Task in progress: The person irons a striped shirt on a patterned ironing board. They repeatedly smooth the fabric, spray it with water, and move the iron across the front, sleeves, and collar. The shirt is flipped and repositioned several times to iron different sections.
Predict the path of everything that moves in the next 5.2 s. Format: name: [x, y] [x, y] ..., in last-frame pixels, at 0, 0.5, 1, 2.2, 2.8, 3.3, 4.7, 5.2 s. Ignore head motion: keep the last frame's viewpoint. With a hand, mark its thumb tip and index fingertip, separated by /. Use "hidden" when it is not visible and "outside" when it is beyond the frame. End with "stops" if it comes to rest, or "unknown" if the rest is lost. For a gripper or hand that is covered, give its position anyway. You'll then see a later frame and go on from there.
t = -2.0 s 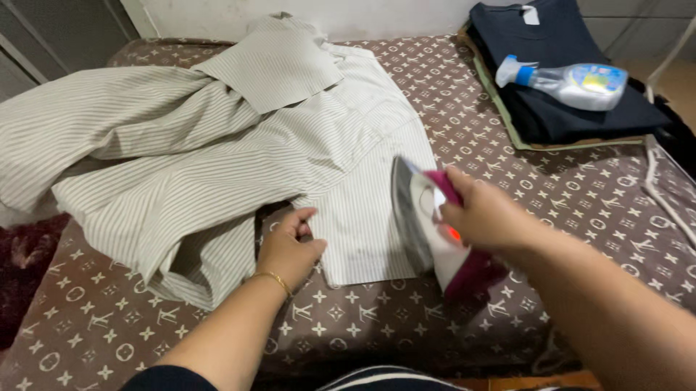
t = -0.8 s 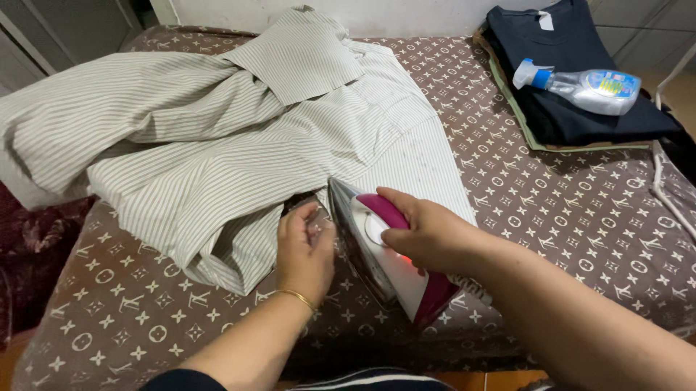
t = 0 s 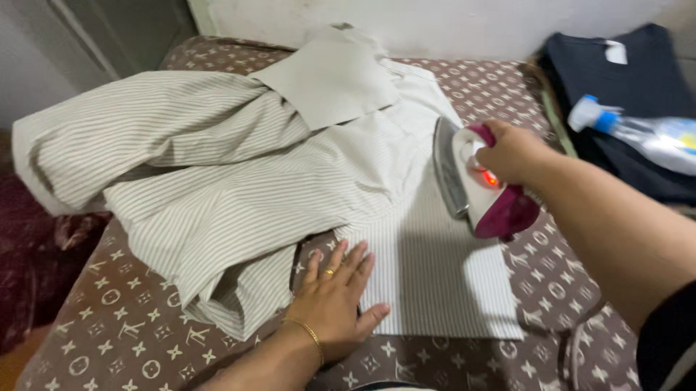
striped button-up shirt: [283, 179] [283, 179] [283, 179] [283, 179] [283, 179] [275, 193] [291, 87] [419, 65]
magenta and white iron: [482, 179] [459, 127] [487, 330] outside [674, 378] outside stops
left hand: [385, 306]/[367, 254] [380, 305]/[364, 257] [384, 299]/[349, 228] [376, 321]/[342, 231] [388, 328]/[365, 257] [382, 307]/[363, 256] unknown
right hand: [477, 159]/[484, 127] [459, 117]/[461, 96] [433, 258]/[424, 199] [483, 298]/[439, 243] [607, 281]/[595, 224] [497, 291]/[524, 286] [309, 181]/[325, 171] outside

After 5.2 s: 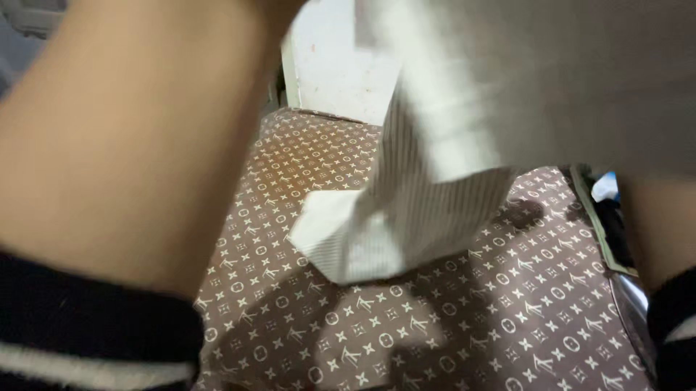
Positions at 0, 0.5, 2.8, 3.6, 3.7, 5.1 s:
striped button-up shirt: [457, 141] [333, 234] [396, 91] [366, 226] [363, 226] [357, 229]
left hand: outside [182, 280]/[198, 276] [220, 105]/[211, 111] [233, 262]/[254, 265] [234, 266]/[253, 274] [303, 314]/[317, 288]
right hand: [457, 74]/[463, 56] [409, 230]/[410, 204] outside [514, 334]/[540, 360] [515, 350]/[533, 358] [527, 336]/[537, 333]

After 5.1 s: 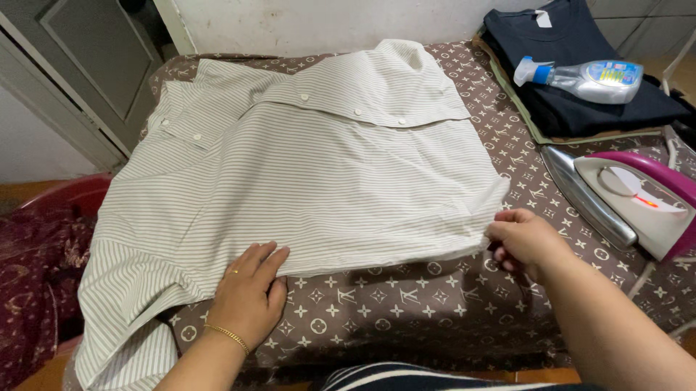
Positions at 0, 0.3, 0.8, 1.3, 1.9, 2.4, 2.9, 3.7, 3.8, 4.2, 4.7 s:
striped button-up shirt: [304, 179] [301, 179] [304, 180] [306, 177] [314, 192] stops
magenta and white iron: [625, 199] [625, 199] [625, 199] [625, 199] [625, 199] [625, 199] [625, 199] [444, 221] [421, 213] [375, 164] [431, 170]
left hand: [279, 280]/[285, 250] [282, 280]/[287, 251] [284, 282]/[285, 254] [259, 283]/[277, 235] [261, 316]/[263, 263] [368, 265]/[358, 229] [309, 239]/[268, 216] [351, 180]/[338, 151] [342, 173]/[330, 146] [327, 168]/[318, 144] [341, 167]/[326, 147]
right hand: [484, 228]/[491, 223] [476, 214]/[479, 222] [467, 251]/[474, 256] [484, 227]/[485, 235] [498, 256]/[510, 257] [418, 235]/[423, 204] [490, 224]/[513, 198] [437, 214]/[411, 199] [423, 209]/[394, 179] [376, 158]/[357, 127] [432, 156]/[416, 131]

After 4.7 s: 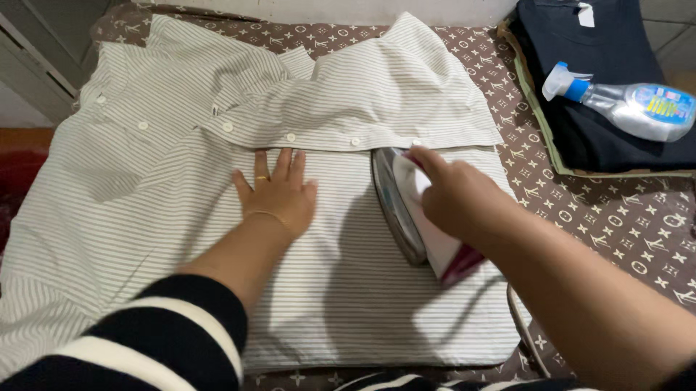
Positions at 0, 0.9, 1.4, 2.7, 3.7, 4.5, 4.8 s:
magenta and white iron: [426, 215] [519, 206] [470, 346] [364, 213] [354, 200] [467, 233] [537, 219]
left hand: [315, 183]/[298, 152] [387, 255]/[371, 209] [319, 378]/[325, 311] [223, 359]/[245, 321] [225, 365]/[239, 329] stops
right hand: [428, 191]/[411, 152] [511, 196]/[532, 169] [506, 332]/[492, 318] [367, 175]/[362, 140] [349, 155]/[354, 138] [480, 209]/[471, 176] [528, 196]/[527, 160]

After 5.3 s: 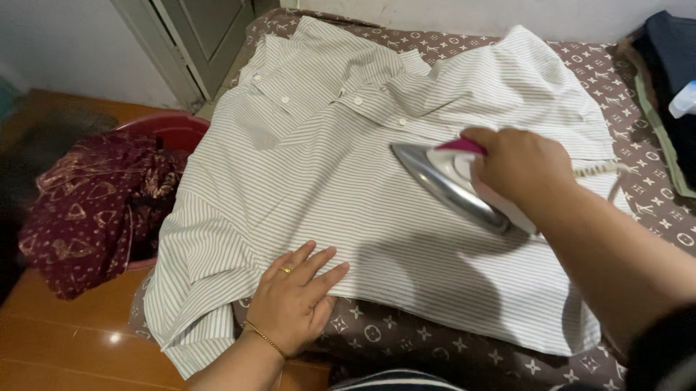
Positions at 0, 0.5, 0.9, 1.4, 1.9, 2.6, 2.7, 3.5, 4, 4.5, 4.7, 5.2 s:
striped button-up shirt: [370, 190] [370, 190] [370, 190] [370, 190] [370, 190] [370, 190] [370, 190] [370, 190] [375, 183] [398, 193] [392, 250] [393, 241]
magenta and white iron: [468, 185] [450, 260] [458, 304] [650, 327] [647, 240] [586, 329] [548, 345] [684, 315] outside stops
left hand: [329, 293]/[344, 265] [329, 282]/[326, 273] [365, 245]/[356, 217] [450, 339]/[443, 261] [444, 336]/[445, 266] [392, 307]/[419, 275] [389, 301]/[413, 261] [341, 288]/[350, 252] [249, 266]/[263, 235] [230, 294]/[256, 268] [230, 382]/[242, 363] [353, 233]/[343, 224]
right hand: [477, 158]/[464, 133] [436, 256]/[422, 245] [440, 289]/[436, 253] [656, 281]/[649, 253] [651, 187]/[664, 170] [557, 298]/[543, 275] [517, 330]/[500, 301] [661, 269]/[652, 245] [566, 363]/[551, 306] [590, 298]/[592, 298] [593, 374]/[600, 378] [619, 258]/[602, 258]

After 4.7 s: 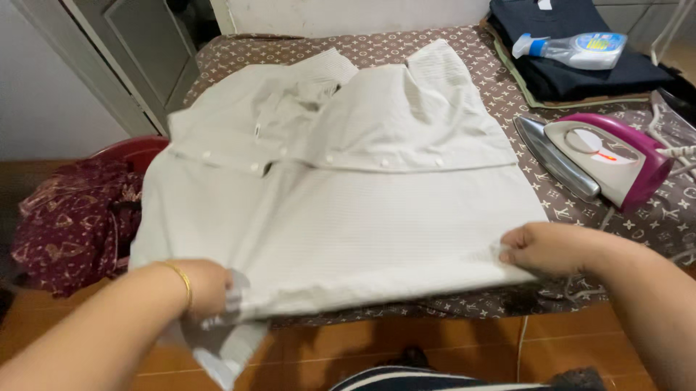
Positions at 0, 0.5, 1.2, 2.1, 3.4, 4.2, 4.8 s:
striped button-up shirt: [332, 190] [330, 182] [354, 156] [349, 138] [353, 147] [338, 138] [338, 138]
left hand: [211, 310]/[221, 302] [295, 176]/[288, 175] [332, 119]/[340, 111] [318, 34]/[300, 37] [296, 59]/[294, 63] [388, 118]/[375, 97] [396, 118]/[376, 99]
right hand: [498, 253]/[508, 258] [490, 156]/[487, 165] [449, 77]/[442, 80] [449, 115]/[458, 116] [434, 63]/[438, 70] [407, 105]/[416, 89] [412, 105]/[420, 89]

